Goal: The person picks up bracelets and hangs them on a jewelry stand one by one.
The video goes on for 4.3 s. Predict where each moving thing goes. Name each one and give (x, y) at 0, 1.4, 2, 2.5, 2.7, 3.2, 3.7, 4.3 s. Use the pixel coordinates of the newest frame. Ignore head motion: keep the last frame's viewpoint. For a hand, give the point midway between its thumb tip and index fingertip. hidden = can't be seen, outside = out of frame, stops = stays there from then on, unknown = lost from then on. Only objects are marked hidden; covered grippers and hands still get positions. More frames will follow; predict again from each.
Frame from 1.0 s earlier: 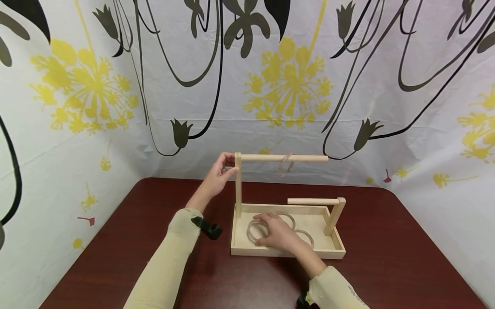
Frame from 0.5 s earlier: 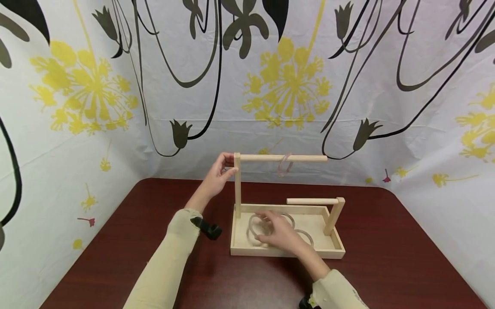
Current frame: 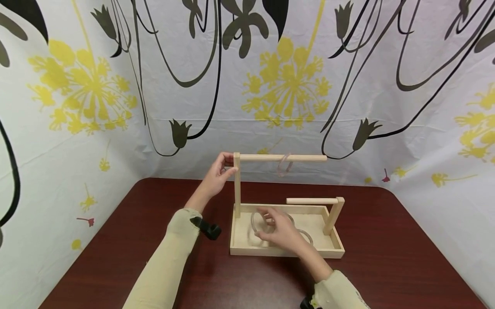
translucent pink bracelet: (261, 223) (262, 214) (265, 210) (274, 203) (278, 199) (291, 188) (310, 176) (320, 168)
right hand: (261, 221) (264, 212) (268, 210) (277, 202) (282, 198) (295, 188) (313, 175) (324, 167)

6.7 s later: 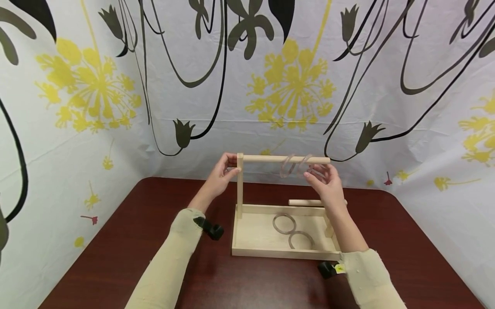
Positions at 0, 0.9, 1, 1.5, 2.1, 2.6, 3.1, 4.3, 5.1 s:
left hand: (245, 163) (245, 164) (245, 163) (245, 164) (245, 164) (245, 163) (245, 163) (255, 186) (275, 209)
right hand: (317, 167) (334, 172) (334, 175) (341, 187) (343, 199) stops

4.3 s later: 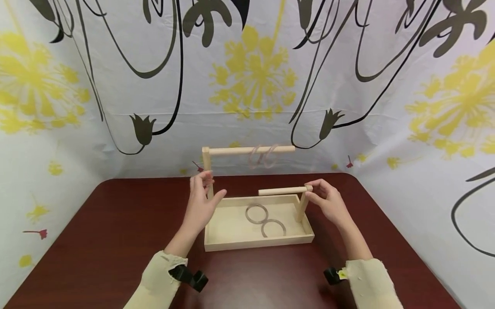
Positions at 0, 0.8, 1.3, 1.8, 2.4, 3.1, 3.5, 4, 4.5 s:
translucent gray bracelet: (257, 214) (257, 214) (257, 214) (257, 214) (257, 214) (257, 214) (257, 214) (248, 209) (244, 202)
left hand: (223, 181) (245, 202) (251, 205) (258, 208) (262, 211) (260, 214) (260, 216) (250, 210) (245, 203)

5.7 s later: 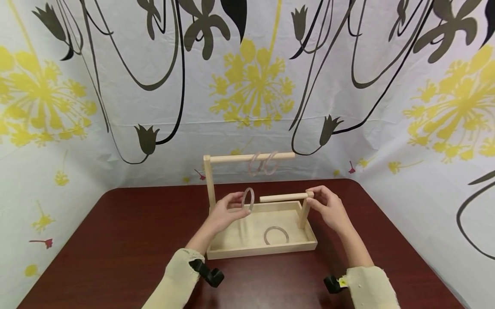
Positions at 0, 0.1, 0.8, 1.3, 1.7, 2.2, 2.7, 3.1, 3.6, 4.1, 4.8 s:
translucent gray bracelet: (248, 200) (249, 200) (262, 201) (270, 202) (277, 203) (281, 203) (281, 204) stops
left hand: (251, 201) (252, 201) (265, 202) (273, 203) (279, 204) (284, 204) (284, 206) (278, 204) (275, 209) (276, 216) (276, 225)

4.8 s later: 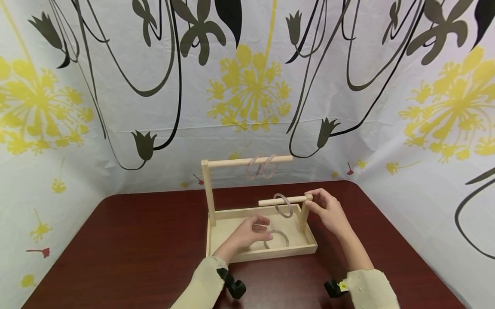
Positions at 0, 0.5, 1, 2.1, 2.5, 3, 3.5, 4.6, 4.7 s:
translucent gray bracelet: (276, 239) (276, 239) (276, 240) (262, 233) (255, 225) (249, 219) (250, 212) (258, 204) (259, 205)
left hand: (275, 228) (276, 237) (277, 240) (264, 233) (256, 226) (249, 218) (247, 215) (254, 209) (257, 209)

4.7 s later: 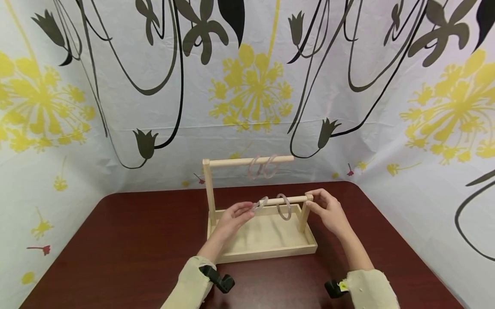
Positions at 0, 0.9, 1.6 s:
left hand: (257, 209) (267, 211) (264, 210)

